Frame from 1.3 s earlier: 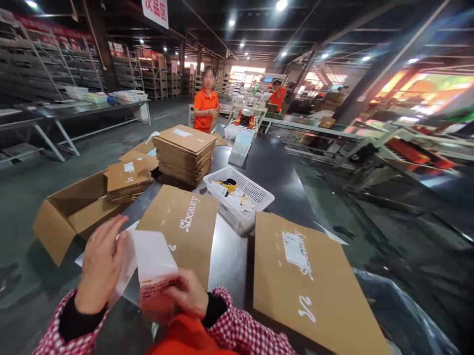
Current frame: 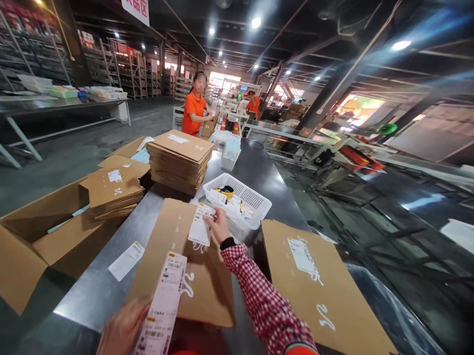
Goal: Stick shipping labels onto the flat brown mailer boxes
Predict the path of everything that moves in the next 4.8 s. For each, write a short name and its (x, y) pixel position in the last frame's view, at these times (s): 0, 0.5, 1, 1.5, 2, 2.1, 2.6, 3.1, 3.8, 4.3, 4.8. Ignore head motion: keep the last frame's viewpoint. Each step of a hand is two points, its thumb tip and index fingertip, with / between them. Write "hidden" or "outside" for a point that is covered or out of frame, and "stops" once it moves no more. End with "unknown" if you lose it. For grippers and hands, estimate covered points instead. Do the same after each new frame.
strip of shipping labels: (163, 306) (181, 308) (183, 320) (185, 337) (166, 340) outside (170, 347) (165, 321) (158, 321) (177, 332) (210, 350)
flat brown mailer box: (187, 260) (187, 260) (186, 259) (302, 279) (319, 289) (319, 289) (319, 289) (319, 289) (319, 289) (319, 289) hidden
flat brown mailer box: hidden hidden hidden (186, 257) (186, 257) (186, 257) (186, 257) (186, 257) (186, 257) (188, 265) (325, 300)
white shipping label: hidden (194, 231) (195, 231) (293, 248) (306, 261) (306, 261) (306, 261) (306, 261) (306, 261) (306, 261) hidden
white shipping label: hidden hidden hidden hidden hidden hidden hidden (199, 243) (193, 231) (208, 237) (316, 273)
left hand: (150, 310)/(153, 307) (155, 309)/(161, 300) unknown

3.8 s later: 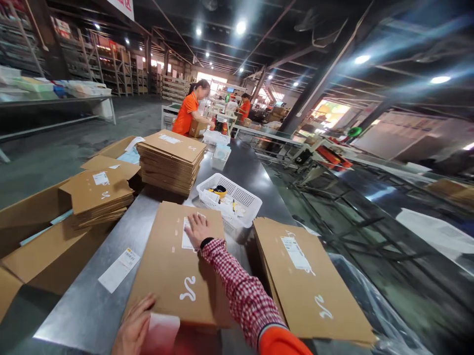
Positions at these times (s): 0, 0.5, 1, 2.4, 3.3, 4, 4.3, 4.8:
strip of shipping labels: (161, 333) (184, 343) outside (169, 332) (169, 317) (205, 327) (220, 335) (191, 345)
flat brown mailer box: (181, 264) (188, 269) (318, 290) (309, 282) (309, 282) hidden hidden hidden
flat brown mailer box: hidden hidden (186, 264) (186, 264) (187, 264) (276, 276) (317, 282) (317, 282)
white shipping label: (190, 234) (206, 239) (309, 266) (296, 257) (296, 257) hidden hidden hidden
white shipping label: hidden hidden hidden (198, 242) (191, 235) (268, 249) (305, 255) (305, 255)
right hand: (189, 229)/(193, 218) (242, 257)/(237, 249) (304, 266)/(305, 258) (210, 230)/(210, 229) (211, 232)/(215, 225) unknown

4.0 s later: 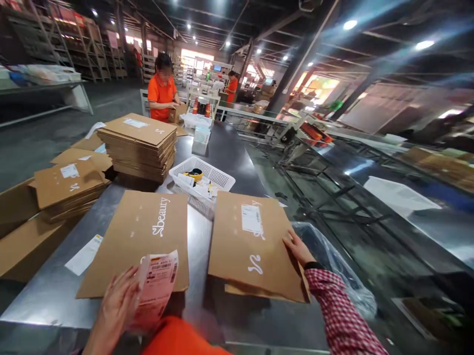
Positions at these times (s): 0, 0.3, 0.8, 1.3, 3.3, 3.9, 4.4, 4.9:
strip of shipping labels: (154, 288) (164, 293) (124, 301) (125, 284) (132, 301) (122, 308) (116, 291) (132, 280)
flat brown mailer box: (233, 243) (268, 244) (268, 244) (268, 244) hidden hidden hidden hidden
white shipping label: (230, 220) (262, 222) (262, 222) (262, 222) hidden hidden hidden hidden
white shipping label: hidden hidden hidden (160, 219) (257, 223) stops
left hand: (134, 286)/(141, 277) (138, 293)/(146, 284) (117, 284)/(115, 276) (103, 286)/(111, 285) (101, 276)/(101, 296) (118, 285)/(112, 272) (115, 259)/(115, 250) (113, 280)/(118, 279)

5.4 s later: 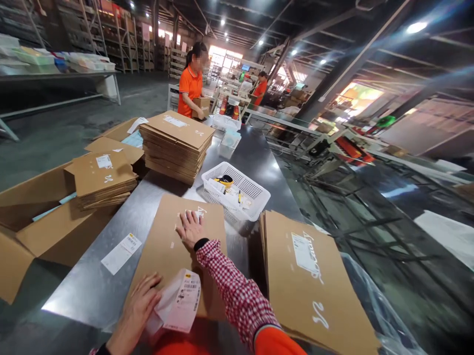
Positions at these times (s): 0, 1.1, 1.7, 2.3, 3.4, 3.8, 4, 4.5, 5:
strip of shipping labels: (180, 301) (190, 293) (171, 306) (173, 292) (167, 277) (188, 301) (190, 301) (181, 331) (168, 310)
flat brown mailer box: hidden (188, 256) (188, 256) (188, 256) (192, 261) (305, 280) (321, 284) stops
white shipping label: (191, 223) (313, 251) (313, 251) (313, 251) (313, 251) hidden hidden hidden hidden
white shipping label: hidden hidden hidden (195, 224) (200, 228) (307, 251) (319, 257) stops
left hand: (159, 297)/(164, 288) (170, 301)/(170, 287) (169, 293)/(164, 277) (151, 297)/(157, 290) (148, 292)/(150, 287) (166, 300)/(165, 292) (167, 300)/(167, 293) (171, 321)/(161, 291) (165, 285)/(160, 271)
right hand: (181, 225)/(185, 212) (270, 267)/(265, 239) (180, 287)/(178, 283) (198, 218)/(201, 209) unknown

